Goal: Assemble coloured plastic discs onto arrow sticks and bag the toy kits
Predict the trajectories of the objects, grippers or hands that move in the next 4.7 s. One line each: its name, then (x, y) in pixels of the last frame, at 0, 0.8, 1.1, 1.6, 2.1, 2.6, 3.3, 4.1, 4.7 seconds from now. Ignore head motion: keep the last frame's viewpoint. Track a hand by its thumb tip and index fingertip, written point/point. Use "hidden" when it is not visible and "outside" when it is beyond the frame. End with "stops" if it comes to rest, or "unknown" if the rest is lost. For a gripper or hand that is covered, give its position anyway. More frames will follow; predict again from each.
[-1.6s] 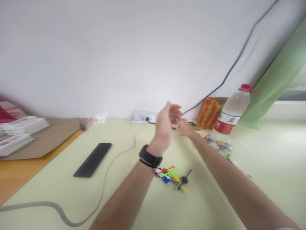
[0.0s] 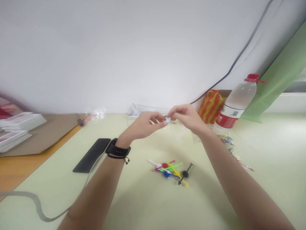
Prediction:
small clear plastic bag: (173, 126) (168, 126) (170, 127) (164, 134) (163, 129) (168, 119) (166, 121) (163, 121) (165, 123)
left hand: (168, 123)/(168, 123) (160, 114)/(161, 115) (163, 114)/(161, 115) (166, 117)/(165, 119) (162, 110)/(164, 113) (160, 118)/(158, 122) (164, 126)/(154, 123) (162, 117)/(158, 119) (165, 116)/(164, 116)
right hand: (173, 118)/(168, 119) (175, 107)/(171, 106) (167, 120)/(163, 113) (164, 126)/(164, 119) (171, 119)/(173, 123) (179, 110)/(183, 114) (180, 125)/(168, 119) (184, 125)/(168, 117) (182, 124)/(158, 118)

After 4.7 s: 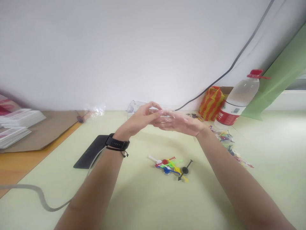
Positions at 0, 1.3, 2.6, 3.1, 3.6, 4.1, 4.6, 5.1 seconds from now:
small clear plastic bag: (165, 119) (166, 119) (158, 121) (161, 123) (161, 124) (162, 118) (168, 120) (150, 122)
left hand: (166, 112)/(164, 112) (157, 106)/(160, 110) (151, 120)/(151, 116) (155, 132)/(154, 132) (153, 133)/(152, 135) (159, 115)/(152, 98) (172, 136)/(172, 105) (155, 126)/(147, 106)
right hand: (183, 120)/(158, 114) (184, 114)/(154, 107) (176, 114)/(169, 119) (180, 109)/(172, 114) (180, 111)/(172, 116) (178, 108)/(168, 112) (172, 106)/(162, 119) (158, 128)/(159, 132)

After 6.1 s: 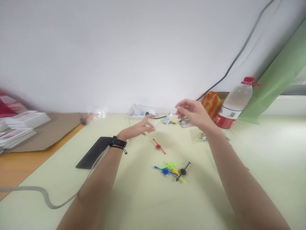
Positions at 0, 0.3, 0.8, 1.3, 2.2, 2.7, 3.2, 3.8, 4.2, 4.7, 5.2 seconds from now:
small clear plastic bag: (149, 127) (150, 127) (151, 128) (151, 129) (146, 127) (150, 130) (155, 132) (154, 134) (146, 134) (145, 138) (145, 144)
white arrow spinner: (171, 116) (172, 112) (167, 119) (161, 123) hidden hidden hidden hidden hidden hidden hidden
red arrow spinner: (158, 146) (158, 146) (158, 146) (158, 146) (166, 136) (168, 119) (162, 127) (156, 135) (146, 134) (145, 138) (144, 142)
yellow arrow spinner: (175, 171) (175, 171) (175, 171) (175, 171) (175, 171) (175, 171) (175, 171) (175, 171) (175, 171) (175, 171) (179, 161)
green arrow spinner: (169, 166) (169, 166) (169, 166) (169, 166) (169, 166) (169, 166) (169, 166) (169, 166) (169, 166) (171, 161) (173, 155)
left hand: (155, 129)/(156, 117) (158, 128)/(160, 115) (159, 130)/(163, 115) (158, 127)/(163, 117) (152, 125)/(156, 113) (156, 130)/(161, 117) (163, 131)/(168, 117) (164, 131)/(167, 116) (156, 129)/(159, 118) (160, 130)/(157, 127) (157, 129)/(155, 130)
right hand: (176, 108)/(176, 110) (177, 106)/(178, 108) (173, 115)/(172, 115) (169, 117)/(168, 119) (171, 134)/(174, 138) (172, 116)/(175, 121) (168, 119)/(167, 119) (165, 124)/(164, 125) (174, 142)/(174, 144) (173, 171)/(172, 162) (175, 157)/(173, 155)

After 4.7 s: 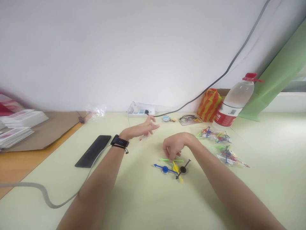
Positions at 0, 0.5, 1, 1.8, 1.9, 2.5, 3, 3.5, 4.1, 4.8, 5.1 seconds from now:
small clear plastic bag: (144, 136) (145, 143) (153, 133) (158, 132) (159, 132) (161, 132) (157, 126) (157, 128) (159, 132) (162, 134) (161, 133)
red arrow spinner: (144, 136) (144, 141) (151, 134) (158, 131) (159, 132) (159, 135) (155, 125) (155, 128) (157, 133) stops
yellow arrow spinner: (176, 168) (179, 159) (175, 143) (171, 108) (168, 110) (166, 125) (159, 126) (159, 129) (162, 135) stops
green arrow spinner: (171, 160) (172, 154) (170, 152) (170, 152) (170, 152) (170, 152) (170, 152) (172, 153) (174, 109) (164, 127) (160, 133)
left hand: (159, 128)/(156, 125) (157, 127)/(154, 129) (158, 121)/(155, 123) (162, 124)/(162, 125) (162, 124)/(162, 126) (162, 126)/(163, 129) (156, 119)/(159, 121) (156, 120)/(158, 123) (160, 122)/(161, 124) (164, 126)/(168, 129) (164, 126)/(166, 128)
right hand: (172, 170)/(172, 160) (174, 155)/(172, 153) (178, 138)/(171, 136) (177, 103)/(177, 100) (176, 106)/(173, 102) (170, 120)/(162, 120) (169, 127)/(168, 129) (167, 155)/(163, 154) (181, 104)/(179, 104) (169, 122)/(164, 125) (167, 123)/(162, 123)

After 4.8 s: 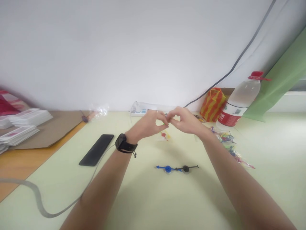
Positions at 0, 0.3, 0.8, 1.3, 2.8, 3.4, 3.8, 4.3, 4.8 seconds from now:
small clear plastic bag: (165, 133) (165, 132) (164, 127) (163, 126) (166, 129) stops
yellow arrow spinner: (168, 137) (167, 136) (168, 131) (166, 130) hidden (168, 134) (168, 133) hidden hidden
green arrow spinner: (167, 126) (164, 132) (165, 127) (164, 128) (167, 133) stops
blue arrow spinner: (168, 169) (168, 169) (168, 169) (168, 169) (170, 117) (166, 127) (164, 129) stops
left hand: (167, 126)/(171, 128) (167, 125)/(169, 127) (164, 108)/(166, 101) (168, 136)/(168, 126) (172, 139)/(170, 132) (171, 138)/(168, 134) stops
right hand: (173, 121)/(168, 125) (171, 122)/(165, 122) (173, 116)/(169, 117) (171, 116)/(168, 117) (171, 111)/(171, 112) (171, 121)/(170, 121) (167, 121)/(168, 126) (164, 123)/(171, 132) (167, 126)/(173, 131)

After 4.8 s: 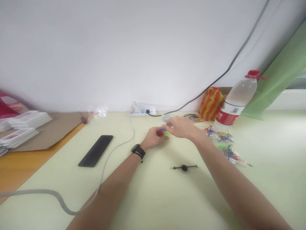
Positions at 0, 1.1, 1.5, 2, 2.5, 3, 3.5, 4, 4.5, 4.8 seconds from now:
small clear plastic bag: (164, 130) (163, 128) (163, 127) (164, 128) (163, 128) (163, 128) (166, 142) stops
yellow arrow spinner: hidden (167, 131) (167, 130) (168, 132) (167, 131) (167, 131) (171, 146) stops
green arrow spinner: (166, 134) (165, 129) (165, 129) (166, 130) (165, 130) (165, 129) (169, 145) stops
blue arrow spinner: (163, 130) (161, 128) (160, 127) (162, 128) (160, 127) (161, 127) (162, 141) stops
black arrow spinner: (184, 168) (184, 168) (184, 168) (185, 169) (185, 169) (184, 166) (175, 123) (173, 128) (172, 128) (175, 128)
left hand: (169, 138)/(166, 136) (168, 134)/(166, 131) (168, 133)/(165, 127) (169, 137)/(166, 128) (168, 136)/(165, 128) (168, 136)/(165, 128) (171, 150)/(169, 142) stops
right hand: (165, 126)/(171, 131) (169, 119)/(167, 118) (180, 170)/(175, 165) (180, 177)/(174, 171) (186, 172)/(184, 158) (185, 172)/(182, 166) (177, 119)/(173, 121) (171, 125)/(168, 126) (173, 123)/(167, 119) (177, 121)/(171, 118)

